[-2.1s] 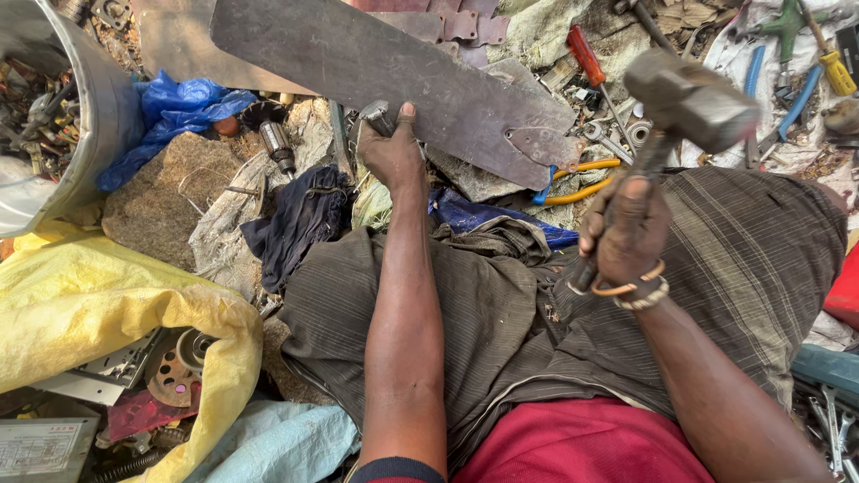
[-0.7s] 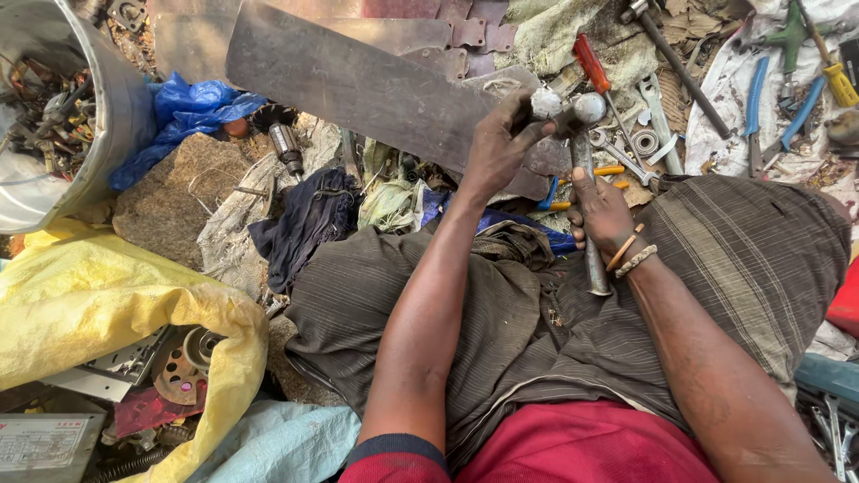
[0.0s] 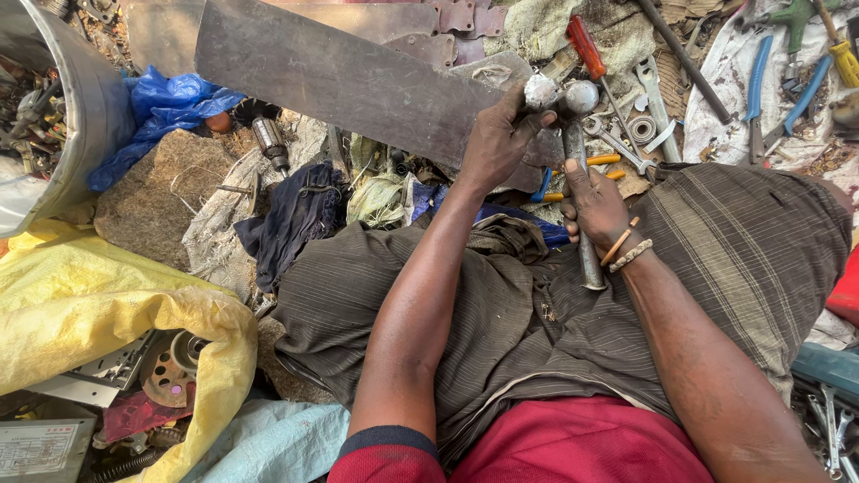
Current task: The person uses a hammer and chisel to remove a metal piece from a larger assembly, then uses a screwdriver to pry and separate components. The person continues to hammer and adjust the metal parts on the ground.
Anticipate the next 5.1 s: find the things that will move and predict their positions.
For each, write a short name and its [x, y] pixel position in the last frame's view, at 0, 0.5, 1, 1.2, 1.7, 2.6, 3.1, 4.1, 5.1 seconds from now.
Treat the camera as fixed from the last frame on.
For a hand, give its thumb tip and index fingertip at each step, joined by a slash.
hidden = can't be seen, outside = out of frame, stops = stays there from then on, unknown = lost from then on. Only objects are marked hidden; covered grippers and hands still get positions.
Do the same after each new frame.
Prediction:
steel hammer: [577, 164] [579, 164] outside [644, 148] [629, 147] [580, 164] [576, 175] [647, 151] [573, 211]
steel chisel: [536, 99] [550, 106] [571, 101] [574, 102] [559, 98] [517, 110] [496, 76] [378, 129] [520, 72]
grey-maroon metal fan blade: [362, 81] [362, 81] [362, 81] [362, 81] [362, 81] [362, 81] [362, 81] [387, 73] [360, 89]
pointed metal blade bracket: [544, 148] [544, 148] [544, 148] [544, 148] [544, 148] [544, 148] [544, 148] [537, 132] [546, 130]
left hand: [549, 122]/[543, 91] [556, 126]/[552, 88] [565, 126]/[576, 82] [565, 129]/[574, 93] [558, 128]/[559, 94] [515, 121]/[509, 120] [506, 72]/[496, 85] [406, 104]/[393, 116] [530, 82]/[524, 49]
right hand: [572, 160]/[567, 195] [575, 160]/[568, 189] outside/[851, 183] [644, 192]/[645, 210] [631, 184]/[635, 209] [572, 159]/[569, 192] [568, 169]/[566, 202] [607, 188]/[587, 209] [571, 202]/[563, 235]

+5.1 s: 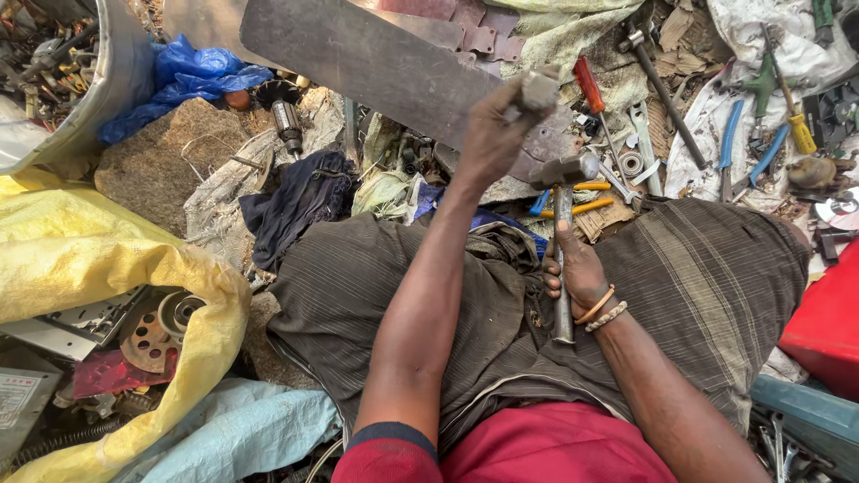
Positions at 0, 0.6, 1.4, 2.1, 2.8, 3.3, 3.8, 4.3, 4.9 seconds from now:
steel hammer: [564, 231] [564, 232] [786, 220] [631, 180] [775, 222] [563, 235] [573, 240] [530, 299] [537, 298]
steel chisel: [532, 97] [546, 121] [573, 128] [562, 121] [564, 131] [521, 109] [462, 127] [437, 191] hidden
grey-maroon metal fan blade: [396, 74] [396, 74] [396, 74] [396, 74] [396, 74] [396, 74] [414, 99] [419, 108] [417, 112]
blue-handled screwdriver: [541, 201] [541, 201] [541, 201] [541, 201] [541, 201] [541, 201] [541, 201] [541, 201] [558, 190]
left hand: [539, 106]/[537, 77] [559, 137]/[554, 107] [577, 149]/[581, 123] [569, 138]/[564, 115] [564, 150]/[573, 130] [534, 120]/[527, 106] [475, 131]/[461, 133] [452, 157]/[435, 139] [492, 162]/[498, 86]
right hand: [563, 222]/[552, 254] [563, 225]/[552, 258] [816, 221]/[761, 236] [630, 202]/[627, 234] [749, 212]/[712, 228] [567, 229]/[554, 262] [581, 236]/[563, 269] [522, 294]/[525, 322] [550, 206]/[564, 192]

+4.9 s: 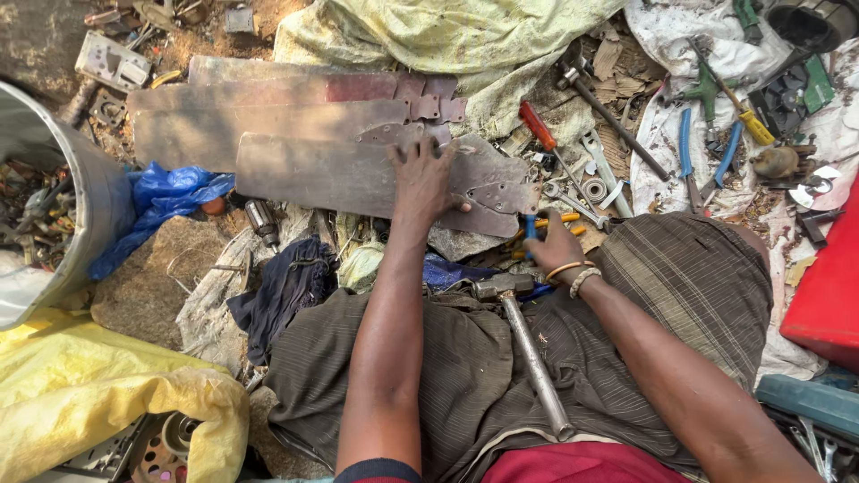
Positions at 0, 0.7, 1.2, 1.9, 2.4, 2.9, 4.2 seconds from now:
grey-maroon metal fan blade: [383, 177] [374, 216] [384, 220] [383, 219] [383, 224] [384, 211] [502, 177]
pointed metal blade bracket: [502, 196] [504, 223] [519, 224] [523, 224] [523, 227] [505, 216] outside
blue-handled screwdriver: [530, 225] [563, 193] [558, 196] [585, 211] [581, 220] [612, 210] [593, 228]
left hand: [462, 209]/[453, 139] [457, 195]/[465, 190] [490, 199]/[479, 192] [490, 205]/[486, 196] [497, 202]/[482, 196] [491, 187]/[474, 173] [421, 159]/[362, 129]
right hand: [529, 237]/[541, 219] [574, 206]/[585, 187] [567, 213]/[583, 196] [596, 227]/[616, 214] [568, 232]/[579, 221] [596, 237]/[620, 223] [610, 189]/[614, 177]

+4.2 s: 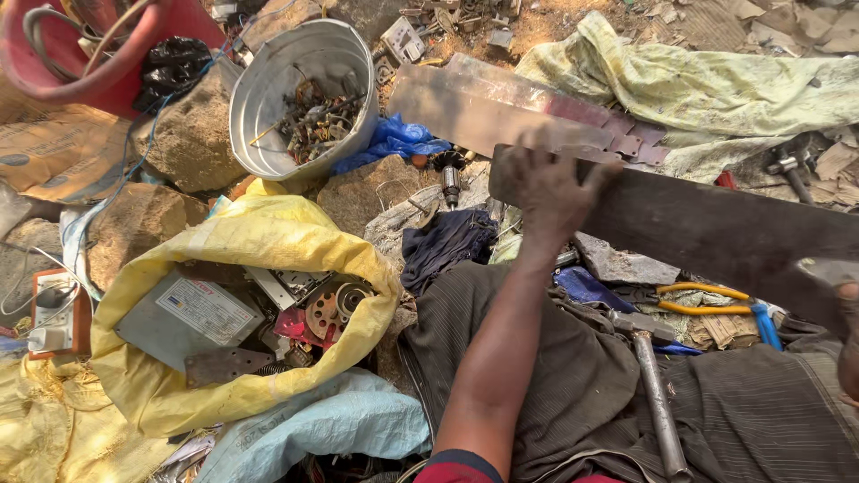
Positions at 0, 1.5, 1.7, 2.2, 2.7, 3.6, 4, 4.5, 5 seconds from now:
steel hammer: [654, 382] [680, 362] [853, 257] [793, 179] [693, 223] [760, 214] stops
grey-maroon metal fan blade: [685, 228] [602, 189] [604, 191] [590, 202] [581, 190] [534, 148] stops
hexagonal metal block: [624, 255] [624, 255] [624, 255] [624, 255] [624, 255] [632, 232] stops
left hand: [619, 182]/[574, 143] [558, 184]/[551, 194] [559, 189]/[545, 206] [547, 207]/[533, 210] [534, 199]/[529, 210] [487, 165]/[485, 180] [489, 163]/[487, 179] stops
right hand: [800, 284]/[805, 278] [664, 370]/[673, 345] [778, 305]/[810, 277] [733, 216]/[751, 221] [701, 248]/[711, 262] [663, 226]/[671, 225] [695, 239]/[699, 231] [693, 245]/[699, 245] [678, 237]/[683, 228]

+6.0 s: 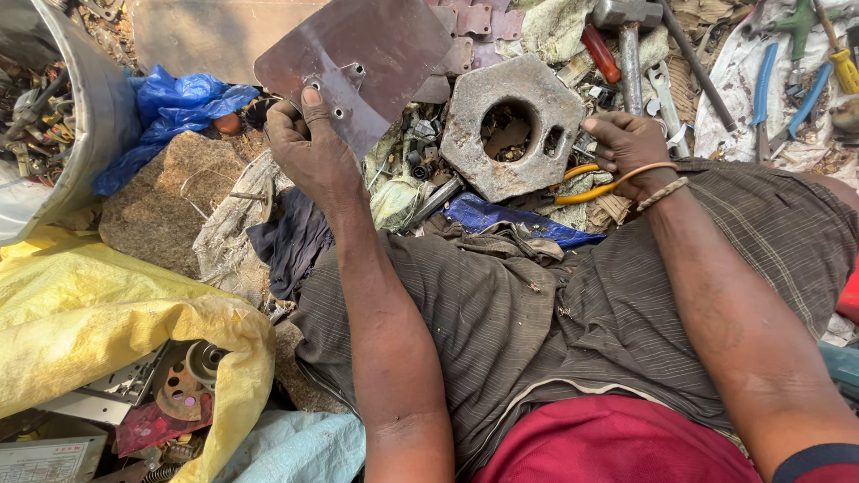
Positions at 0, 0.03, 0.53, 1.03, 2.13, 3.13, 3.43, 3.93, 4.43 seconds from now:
grey-maroon metal fan blade: [356, 64] [358, 63] [356, 64] [365, 57] [286, 88] hidden hidden hidden hidden
grey-maroon metal fan blade: [221, 38] [221, 38] [221, 38] [221, 38] [221, 38] [221, 38] [221, 38] [221, 38] [302, 54]
left hand: [307, 90]/[317, 119] [308, 89]/[318, 118] [308, 90]/[319, 112] [322, 84]/[332, 104] [226, 125]/[243, 128] [191, 149]/[192, 145] [196, 143]/[197, 138] [220, 128]/[219, 119] [302, 82]/[303, 82]
right hand: [585, 125]/[590, 126] [592, 120]/[599, 124] [552, 143]/[557, 134] [584, 119]/[577, 119] outside outside [400, 139]/[390, 132] [548, 121]/[555, 112] [491, 45]/[492, 43]

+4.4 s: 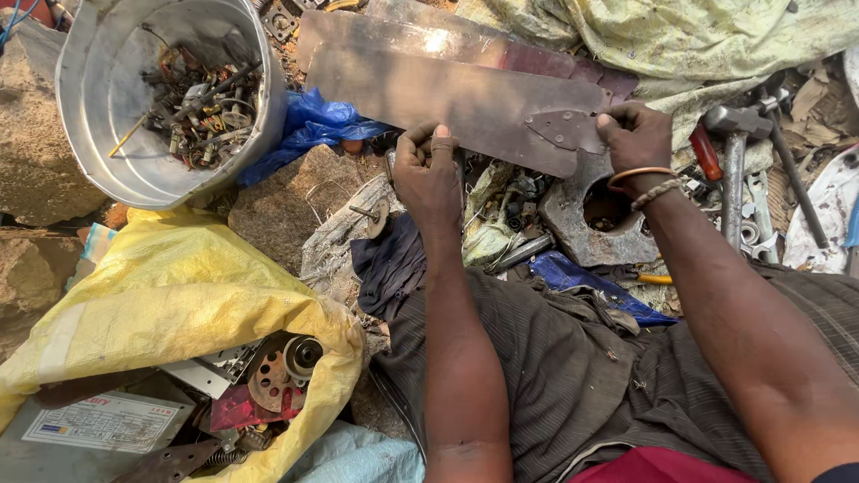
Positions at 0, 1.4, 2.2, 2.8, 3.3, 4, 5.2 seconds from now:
steel hammer: [733, 168] [837, 178] [798, 152] [836, 158] [836, 169] [731, 193] hidden
steel chisel: [521, 252] [521, 252] [521, 252] [521, 252] [521, 252] [521, 252] [517, 185]
grey-maroon metal fan blade: [463, 107] [526, 131] [521, 134] [503, 133] [512, 128] [519, 133] [545, 134]
left hand: [442, 127]/[438, 126] [518, 153]/[505, 157] [506, 150]/[496, 153] [492, 150]/[483, 159] [501, 147]/[491, 158] [460, 139]/[461, 160] [496, 139]/[504, 157]
right hand: [601, 125]/[600, 124] [737, 191]/[734, 202] [745, 215]/[740, 228] [755, 213]/[745, 223] [758, 228]/[754, 235] [716, 241]/[728, 237] [664, 203]/[682, 154]

